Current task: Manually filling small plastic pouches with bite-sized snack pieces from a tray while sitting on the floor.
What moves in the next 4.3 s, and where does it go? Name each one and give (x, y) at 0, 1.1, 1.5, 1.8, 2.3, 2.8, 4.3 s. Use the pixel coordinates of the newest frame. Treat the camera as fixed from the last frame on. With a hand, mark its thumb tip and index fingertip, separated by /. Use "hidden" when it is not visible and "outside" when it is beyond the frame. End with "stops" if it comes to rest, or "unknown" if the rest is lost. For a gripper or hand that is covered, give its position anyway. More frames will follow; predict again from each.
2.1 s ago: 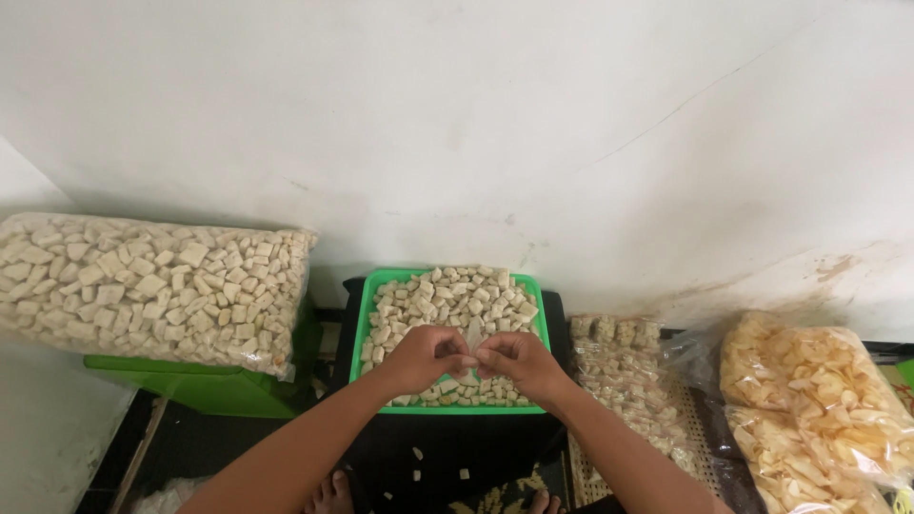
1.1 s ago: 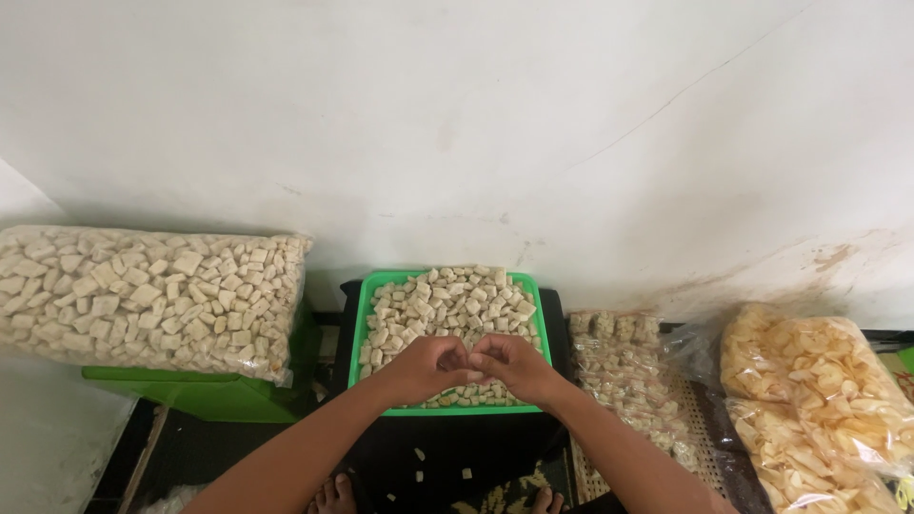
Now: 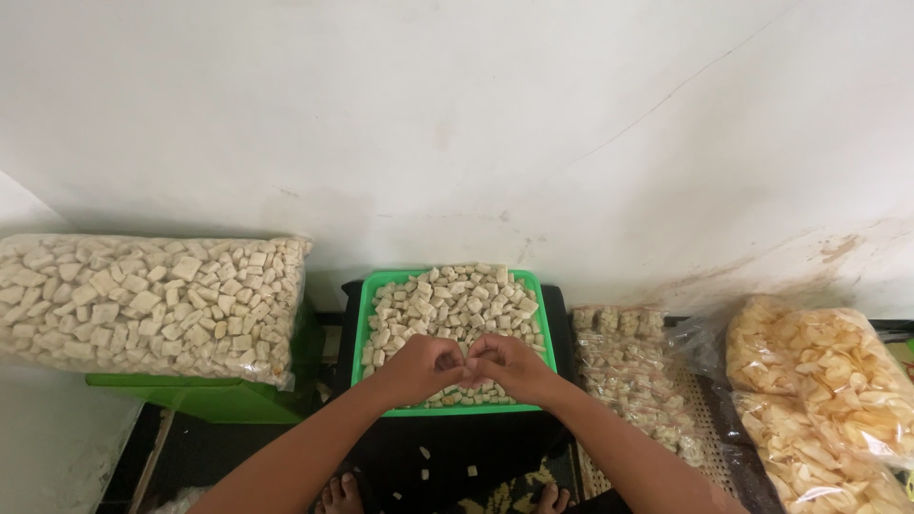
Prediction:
small clear plastic pouch: (466, 363) (466, 344) (479, 354) (481, 352) (479, 351) (477, 356) (453, 370)
left hand: (472, 374)/(462, 377) (467, 351)/(461, 360) (482, 366)/(470, 371) (478, 366)/(470, 368) (481, 363)/(470, 366) (470, 355)/(464, 361) (460, 373)/(445, 384)
right hand: (464, 362)/(458, 363) (474, 344)/(471, 352) (479, 356)/(476, 364) (485, 356)/(478, 363) (484, 351)/(482, 361) (488, 356)/(484, 365) (450, 440)/(438, 395)

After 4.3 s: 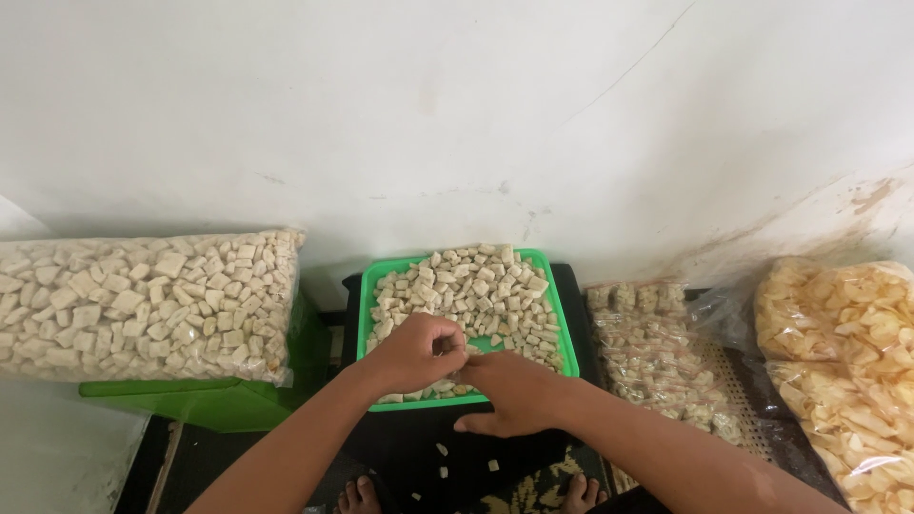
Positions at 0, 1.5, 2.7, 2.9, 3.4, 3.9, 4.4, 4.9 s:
small clear plastic pouch: (457, 351) (401, 341) (391, 334) (396, 333) (400, 335) (394, 346) (400, 339) (395, 337)
beige snack piece: hidden (436, 237) (389, 355) (394, 353) (396, 355) (392, 363) stops
beige snack piece: hidden hidden hidden hidden (431, 262) (417, 301) (403, 343) (401, 342)
left hand: (465, 354)/(449, 366) (443, 366)/(428, 347) (356, 295)/(426, 318) (357, 296)/(430, 319) (364, 295)/(433, 327) (371, 302)/(424, 338) (375, 295)/(426, 343) (353, 292)/(426, 323)
right hand: (458, 427)/(444, 380) (441, 249)/(441, 233) (485, 292)/(479, 287) (482, 308)/(475, 293) (433, 270)/(439, 257) (392, 346)/(393, 335) (411, 292)/(412, 305) (503, 321)/(493, 315)

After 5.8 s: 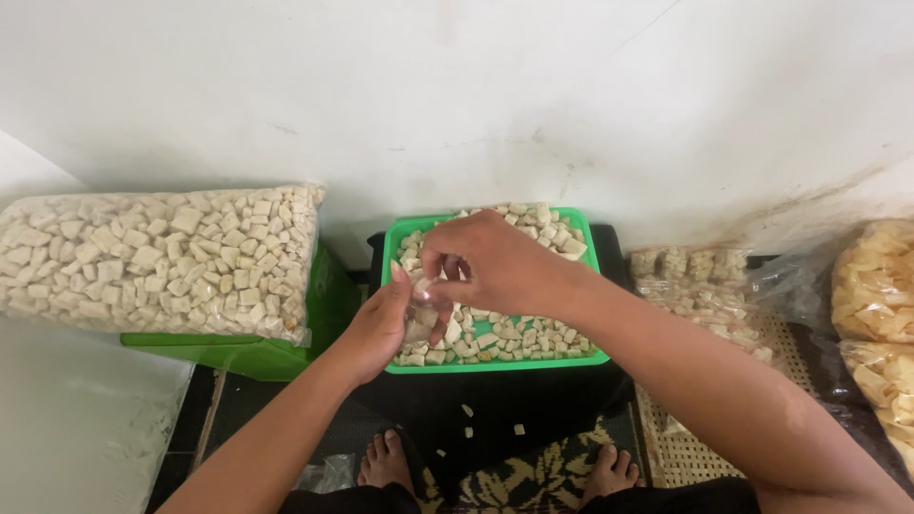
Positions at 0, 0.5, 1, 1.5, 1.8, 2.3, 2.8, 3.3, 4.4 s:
small clear plastic pouch: (421, 311) (416, 315) (426, 281) (428, 294) (427, 309) (418, 289) (414, 297) (419, 300) (425, 294)
beige snack piece: hidden hidden hidden hidden hidden hidden hidden (438, 231) (424, 280)
left hand: (395, 265)/(451, 309) (385, 264)/(441, 316) (447, 300)/(458, 285) (409, 267)/(457, 281) (406, 266)/(458, 287) (388, 254)/(442, 291) (366, 251)/(444, 277) (362, 253)/(451, 285) (417, 274)/(459, 300)
right hand: (428, 295)/(427, 285) (413, 316)/(403, 303) (433, 270)/(428, 273) (429, 274)/(409, 259) (421, 313)/(392, 251) (457, 240)/(451, 222) (487, 298)/(477, 293) (445, 227)/(430, 223) (433, 288)/(432, 289)

